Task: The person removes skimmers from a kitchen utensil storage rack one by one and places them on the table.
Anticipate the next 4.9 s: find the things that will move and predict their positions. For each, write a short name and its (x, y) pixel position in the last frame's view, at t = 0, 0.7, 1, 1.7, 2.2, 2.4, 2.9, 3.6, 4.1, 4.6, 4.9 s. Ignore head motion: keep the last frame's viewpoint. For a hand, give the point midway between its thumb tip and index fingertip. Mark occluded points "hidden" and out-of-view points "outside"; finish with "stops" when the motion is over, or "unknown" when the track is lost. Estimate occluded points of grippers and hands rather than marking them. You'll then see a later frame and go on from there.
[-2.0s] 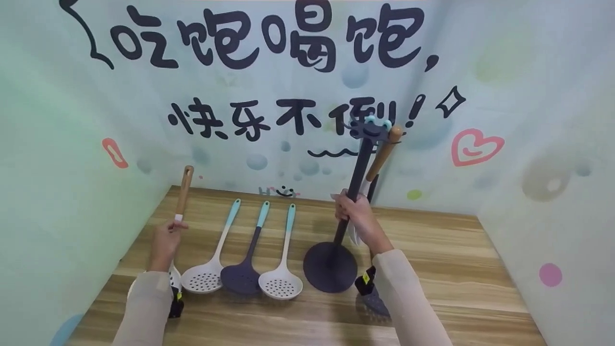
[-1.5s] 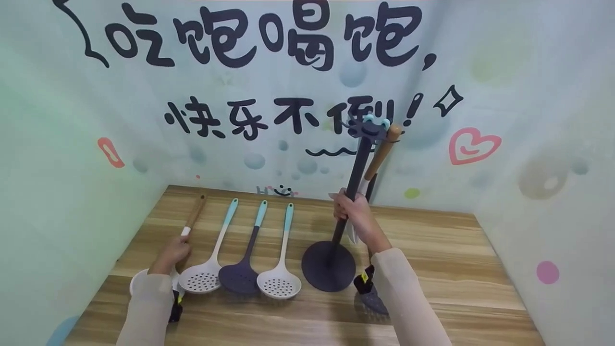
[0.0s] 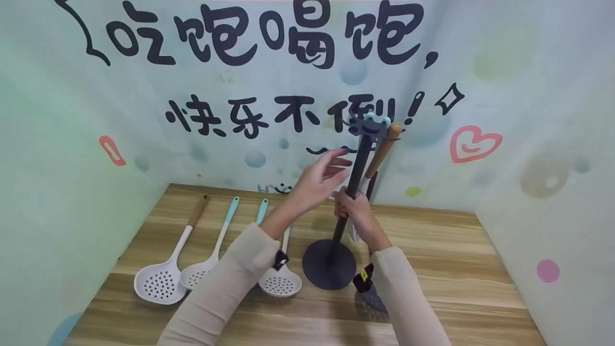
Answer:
white skimmer with wooden handle: (365, 185) (365, 185) (365, 185) (365, 185) (368, 195) (367, 194) (376, 205) (400, 208) (420, 226) (428, 245) (425, 249)
left hand: (345, 154) (373, 153) stops
right hand: (338, 192) (340, 194) (338, 189) (368, 203) (367, 199) (366, 198) (374, 211) (395, 214) (418, 225) (425, 240) (424, 244)

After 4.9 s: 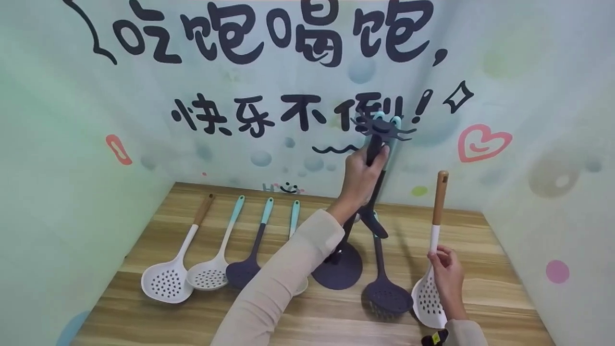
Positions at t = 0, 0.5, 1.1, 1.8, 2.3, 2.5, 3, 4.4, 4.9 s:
white skimmer with wooden handle: (433, 249) (422, 256) (416, 260) stops
dark skimmer with teal handle: (378, 186) (378, 186) (378, 186) (378, 186) (378, 186) (378, 186) (379, 187) (397, 188) (444, 205)
right hand: (431, 244) (422, 256) (412, 259) (408, 253) (391, 209) (382, 188) (377, 184) (391, 184) (437, 202)

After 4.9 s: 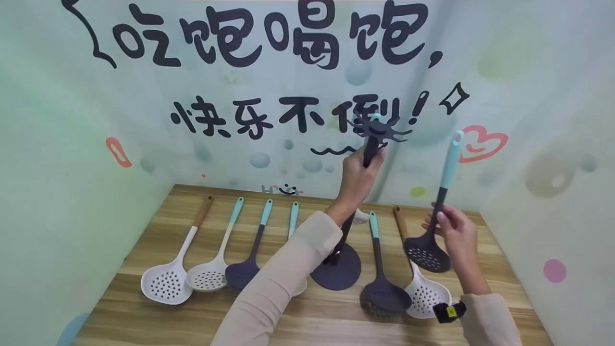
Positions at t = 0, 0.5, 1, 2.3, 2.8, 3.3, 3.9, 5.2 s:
dark skimmer with teal handle: (439, 204) (474, 228) (473, 247) (440, 268) stops
right hand: (434, 202) (471, 222) (472, 237) (443, 261) (425, 225) (360, 181) (355, 190) (364, 184)

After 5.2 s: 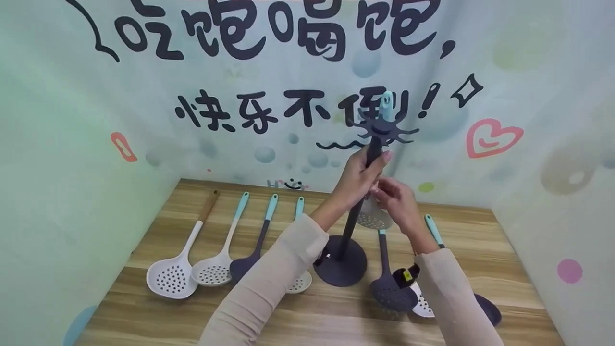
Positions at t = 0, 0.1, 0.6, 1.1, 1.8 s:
white skimmer with teal handle: (379, 171) (382, 175) (442, 204) (489, 237) (500, 272)
right hand: (370, 180) (375, 183) (434, 209) (484, 233) (496, 269)

